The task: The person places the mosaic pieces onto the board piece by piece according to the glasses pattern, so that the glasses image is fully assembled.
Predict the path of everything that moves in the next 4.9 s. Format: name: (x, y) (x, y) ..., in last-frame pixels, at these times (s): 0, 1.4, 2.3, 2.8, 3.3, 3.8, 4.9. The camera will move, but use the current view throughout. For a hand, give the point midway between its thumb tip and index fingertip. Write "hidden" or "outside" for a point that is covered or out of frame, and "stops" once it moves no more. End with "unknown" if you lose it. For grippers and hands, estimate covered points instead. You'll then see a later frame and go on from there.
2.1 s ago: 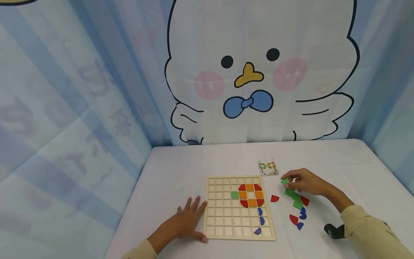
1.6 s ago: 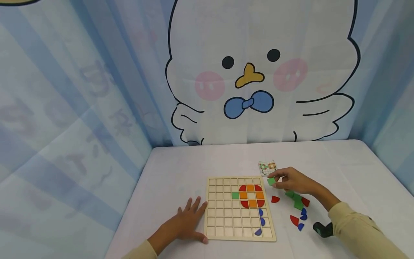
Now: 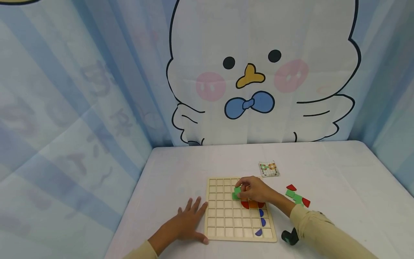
green square tile: (237, 191) (228, 194) stops
right hand: (237, 190) (228, 194) (228, 195) (229, 195) (229, 194) (255, 182) (290, 188)

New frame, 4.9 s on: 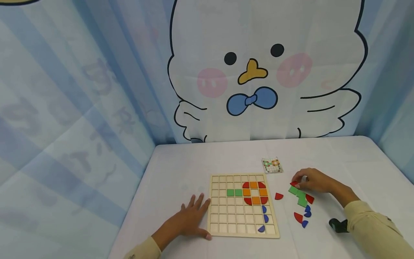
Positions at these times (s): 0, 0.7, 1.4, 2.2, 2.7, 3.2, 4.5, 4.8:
red quarter-circle tile: (294, 183) (293, 181) (282, 176) (259, 179) (249, 182) (236, 183) (230, 185) (230, 185)
right hand: (293, 185) (291, 182) (277, 178) (255, 181) (247, 183) (236, 182) (230, 185) (230, 185)

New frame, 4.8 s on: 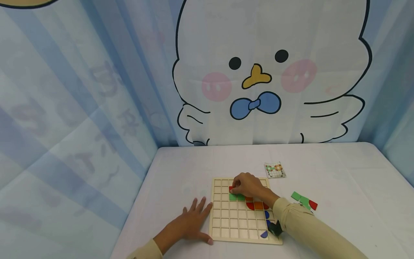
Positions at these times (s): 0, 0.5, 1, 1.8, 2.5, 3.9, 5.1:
green square tile: (296, 196) (296, 196) (295, 195) (295, 195) (295, 194) (261, 186) (232, 186)
right hand: (233, 189) (233, 189) (248, 183) (292, 195) (292, 196) (260, 185) (233, 185)

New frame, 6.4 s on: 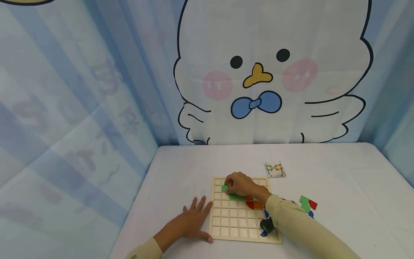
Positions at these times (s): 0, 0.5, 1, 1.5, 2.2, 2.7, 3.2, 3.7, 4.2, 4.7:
red quarter-circle tile: (282, 201) (282, 201) (282, 201) (282, 201) (282, 201) (282, 201) (282, 199) (277, 193) (266, 190) (253, 191)
right hand: (226, 188) (226, 188) (225, 188) (231, 189) (271, 189) (277, 200) (277, 199) (271, 194) (262, 192) (251, 191)

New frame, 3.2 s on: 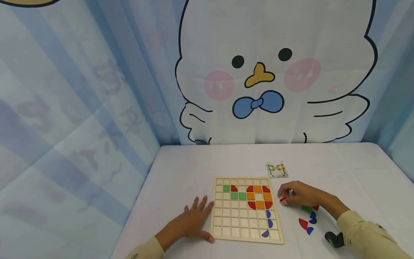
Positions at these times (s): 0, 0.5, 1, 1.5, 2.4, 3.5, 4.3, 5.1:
red quarter-circle tile: (283, 199) (278, 193) (268, 191) (254, 191) (232, 185) (220, 187) stops
right hand: (279, 200) (273, 195) (264, 193) (253, 191) (231, 185) (221, 188) (220, 188) (233, 189)

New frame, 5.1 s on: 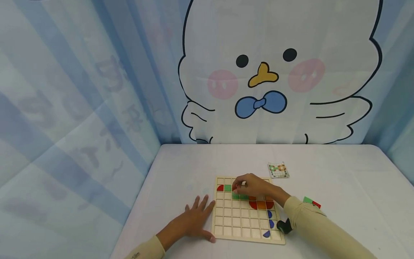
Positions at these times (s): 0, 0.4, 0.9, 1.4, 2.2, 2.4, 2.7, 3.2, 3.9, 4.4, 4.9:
green square tile: (308, 200) (308, 200) (308, 201) (308, 201) (307, 199) (305, 197) (299, 195) (285, 192) (263, 191) (248, 192) (237, 193)
right hand: (235, 189) (261, 188) (293, 196) (304, 200) (303, 199) (300, 197) (295, 195) (282, 193) (262, 190) (248, 190) (237, 192)

